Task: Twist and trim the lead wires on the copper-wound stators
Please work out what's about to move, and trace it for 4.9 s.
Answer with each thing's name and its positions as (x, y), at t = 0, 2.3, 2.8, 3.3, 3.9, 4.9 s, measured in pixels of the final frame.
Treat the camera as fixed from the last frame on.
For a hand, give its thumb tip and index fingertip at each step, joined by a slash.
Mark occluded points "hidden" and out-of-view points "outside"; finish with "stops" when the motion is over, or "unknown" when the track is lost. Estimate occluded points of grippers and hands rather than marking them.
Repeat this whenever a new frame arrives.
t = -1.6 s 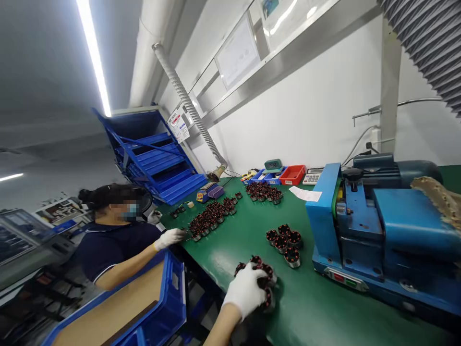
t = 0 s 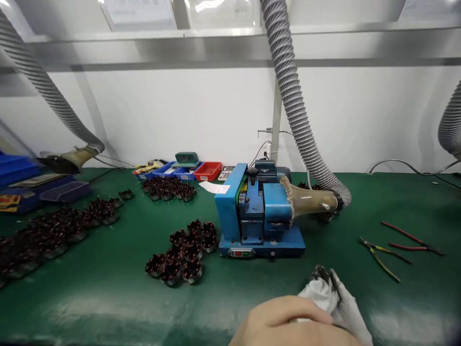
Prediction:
copper-wound stator: (192, 270) (192, 270) (192, 270) (268, 301) (280, 309) (278, 308)

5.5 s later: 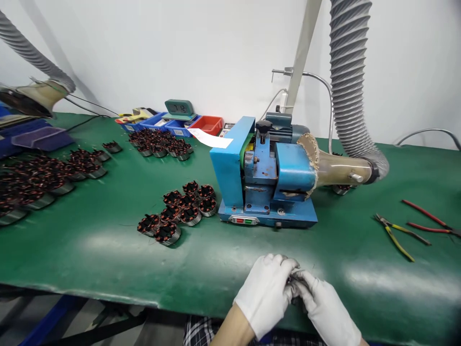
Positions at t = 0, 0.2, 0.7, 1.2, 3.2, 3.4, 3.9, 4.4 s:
copper-wound stator: (292, 281) (293, 280) (290, 273) (291, 275) (291, 311) (287, 307) (283, 293) (280, 286)
left hand: (295, 285)/(298, 272) (291, 283)/(292, 279) (286, 285)/(295, 282) (286, 283)/(295, 281) (300, 326)/(288, 275) (302, 322)/(293, 286) (291, 316)/(295, 303) (280, 301)/(289, 275)
right hand: (295, 280)/(288, 282) (294, 272)/(298, 287) (319, 259)/(317, 262) (325, 267)/(323, 265) (311, 293)/(308, 303) (312, 294)/(311, 306) (308, 284)/(300, 288) (310, 289)/(298, 290)

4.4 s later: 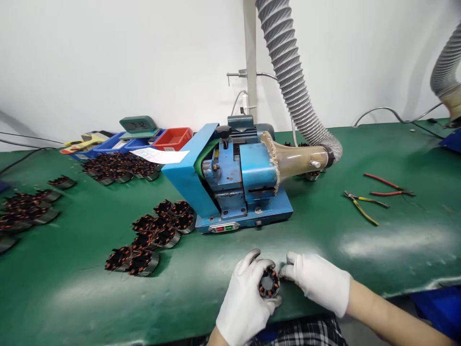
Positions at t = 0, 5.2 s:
right hand: (295, 276)/(285, 281) (325, 219)/(321, 219)

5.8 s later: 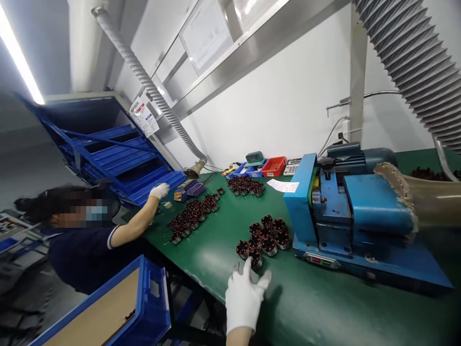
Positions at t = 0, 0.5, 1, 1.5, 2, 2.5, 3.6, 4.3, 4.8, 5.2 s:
copper-wound stator: (254, 260) outside outside outside outside outside outside outside outside outside
left hand: (262, 272)/(251, 260) outside/(371, 337) outside/(374, 312) outside/(365, 314) outside/(375, 321) outside/(367, 312) outside/(378, 315) outside/(380, 297) outside outside

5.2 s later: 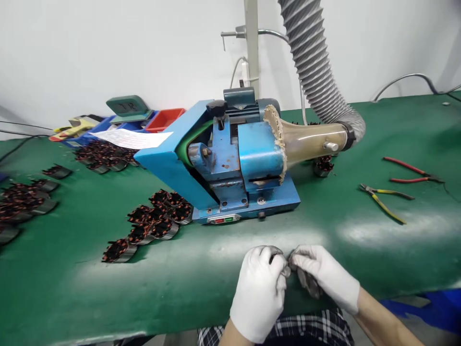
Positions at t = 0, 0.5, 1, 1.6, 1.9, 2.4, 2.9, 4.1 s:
copper-wound stator: (279, 263) (280, 265) (279, 265) (278, 263) (269, 269) (273, 281) (274, 286) (284, 282)
left hand: (273, 275)/(285, 271) (275, 271)/(285, 272) (276, 273)/(284, 273) (274, 275)/(285, 264) (274, 284)/(267, 247) (285, 290)/(274, 259) (285, 308)/(288, 304) (276, 283)/(286, 261)
right hand: (291, 254)/(295, 267) (296, 257)/(293, 265) (312, 263)/(302, 255) (295, 265)/(286, 273) (289, 261)/(279, 260) (296, 263)/(289, 274) (296, 266)/(287, 273) (285, 254)/(288, 274)

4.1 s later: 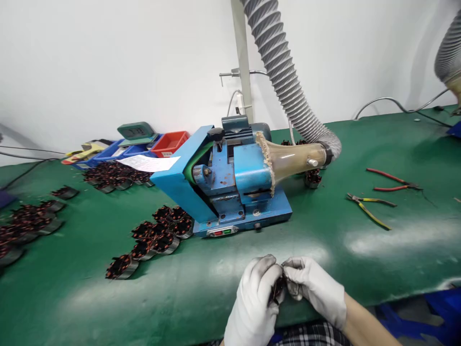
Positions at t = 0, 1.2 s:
left hand: (270, 291)/(278, 267) (278, 279)/(286, 283)
right hand: (276, 260)/(281, 281) (354, 221)/(358, 214)

